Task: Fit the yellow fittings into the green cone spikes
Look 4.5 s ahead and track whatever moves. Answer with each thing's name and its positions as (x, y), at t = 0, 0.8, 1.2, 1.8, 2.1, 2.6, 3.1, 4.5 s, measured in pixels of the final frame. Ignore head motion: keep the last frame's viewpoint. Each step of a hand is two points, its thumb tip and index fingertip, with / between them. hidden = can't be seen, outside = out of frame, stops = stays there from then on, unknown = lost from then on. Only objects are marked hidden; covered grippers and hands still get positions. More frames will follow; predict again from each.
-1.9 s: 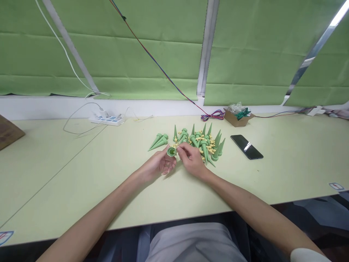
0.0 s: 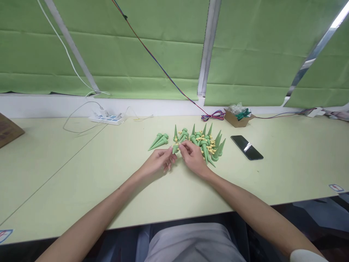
left hand: (175, 147)/(175, 161) (179, 157)/(171, 160) (177, 155)/(173, 153) (176, 152)/(172, 154) (168, 142)/(174, 165) (171, 145)/(177, 162) (175, 151)/(173, 160) (173, 146)/(173, 166)

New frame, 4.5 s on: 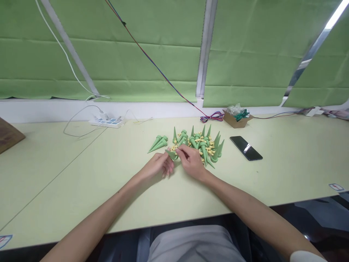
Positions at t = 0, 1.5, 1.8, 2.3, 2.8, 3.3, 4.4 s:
left hand: (172, 148)/(172, 168) (174, 152)/(174, 153) (166, 144)/(166, 165) (168, 146)/(172, 174) (170, 147)/(177, 165) (175, 155)/(175, 162) (174, 155)/(173, 159)

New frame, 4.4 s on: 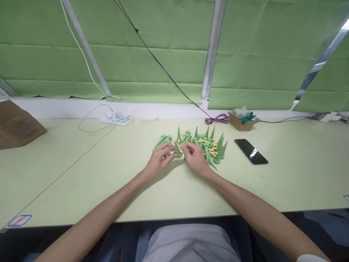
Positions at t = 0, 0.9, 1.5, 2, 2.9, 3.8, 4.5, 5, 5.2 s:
green cone spike: (177, 149) (178, 154) (177, 156) (176, 155) (175, 150) (174, 150) (174, 150) (168, 153) (169, 157)
small yellow fitting: (181, 150) (181, 152) (179, 153) (179, 153) (176, 155) (176, 157) (176, 156) (178, 147) (177, 149)
left hand: (177, 154)/(176, 157) (179, 158)/(180, 157) (179, 157)/(179, 159) (179, 156)/(177, 160) (178, 149)/(175, 158) (177, 151)/(175, 161) (177, 147)/(174, 159) (174, 146)/(170, 154) (174, 152)/(170, 150)
right hand: (181, 145)/(185, 154) (180, 148)/(184, 157) (179, 150)/(183, 158) (178, 150)/(184, 158) (172, 156)/(181, 159) (169, 158)/(181, 163) (170, 158)/(180, 162) (180, 146)/(181, 150) (178, 149)/(180, 153)

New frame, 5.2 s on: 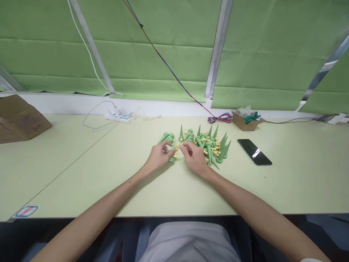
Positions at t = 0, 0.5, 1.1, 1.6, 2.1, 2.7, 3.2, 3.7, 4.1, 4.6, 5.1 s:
left hand: (177, 150)/(173, 148) (172, 151)/(172, 151) (167, 157)/(162, 160) (163, 160)/(160, 160) (158, 146)/(157, 148) (171, 145)/(170, 153) (174, 147)/(172, 156) (177, 148)/(177, 155) (176, 147)/(177, 154) (174, 146)/(172, 154) (175, 148)/(178, 152)
right hand: (180, 147)/(182, 151) (179, 149)/(180, 154) (179, 148)/(181, 155) (179, 149)/(181, 156) (178, 149)/(183, 158) (179, 149)/(184, 158) (178, 150)/(183, 158) stops

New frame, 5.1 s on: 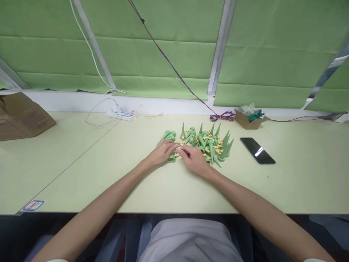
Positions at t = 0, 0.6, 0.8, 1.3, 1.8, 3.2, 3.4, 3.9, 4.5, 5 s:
small yellow fitting: (178, 148) (178, 148) (177, 148) (177, 148) (182, 143) (183, 143) (181, 143) stops
left hand: (177, 146)/(179, 150) (176, 144)/(178, 150) (175, 142)/(176, 151) (175, 146)/(174, 153) (171, 137)/(180, 146) (175, 138)/(175, 145) (178, 141)/(177, 147) (181, 145)/(179, 151) (177, 141)/(170, 152) (177, 148)/(174, 151)
right hand: (178, 149)/(183, 158) (178, 150)/(183, 158) (178, 150)/(185, 158) (178, 150)/(185, 158) (183, 145)/(183, 146) (187, 143)/(182, 141) (184, 145)/(179, 144) (181, 148)/(179, 149) stops

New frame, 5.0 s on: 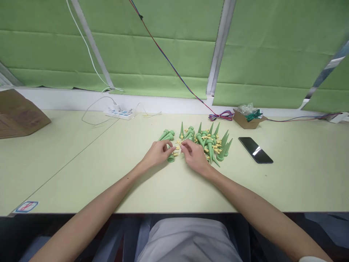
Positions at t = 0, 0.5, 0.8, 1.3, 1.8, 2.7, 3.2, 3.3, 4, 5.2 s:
green cone spike: (171, 157) (172, 156) (171, 155) (173, 144) (173, 145) (170, 147) (169, 146) (169, 147) (171, 149) (172, 151)
left hand: (176, 148)/(173, 151) (179, 152)/(175, 153) (176, 154)/(175, 154) (174, 148)/(173, 135) (176, 151)/(170, 151) (176, 141)/(175, 146) (177, 141)/(174, 146) (177, 141)/(173, 147) (179, 144)/(175, 151) (179, 145)/(175, 152)
right hand: (182, 146)/(180, 149) (181, 146)/(179, 150) (181, 147)/(179, 150) (181, 147)/(180, 150) (181, 147)/(179, 150) (182, 145)/(181, 147) (182, 145)/(181, 147) (181, 146)/(180, 148) (180, 147)/(181, 154) (179, 147)/(185, 157)

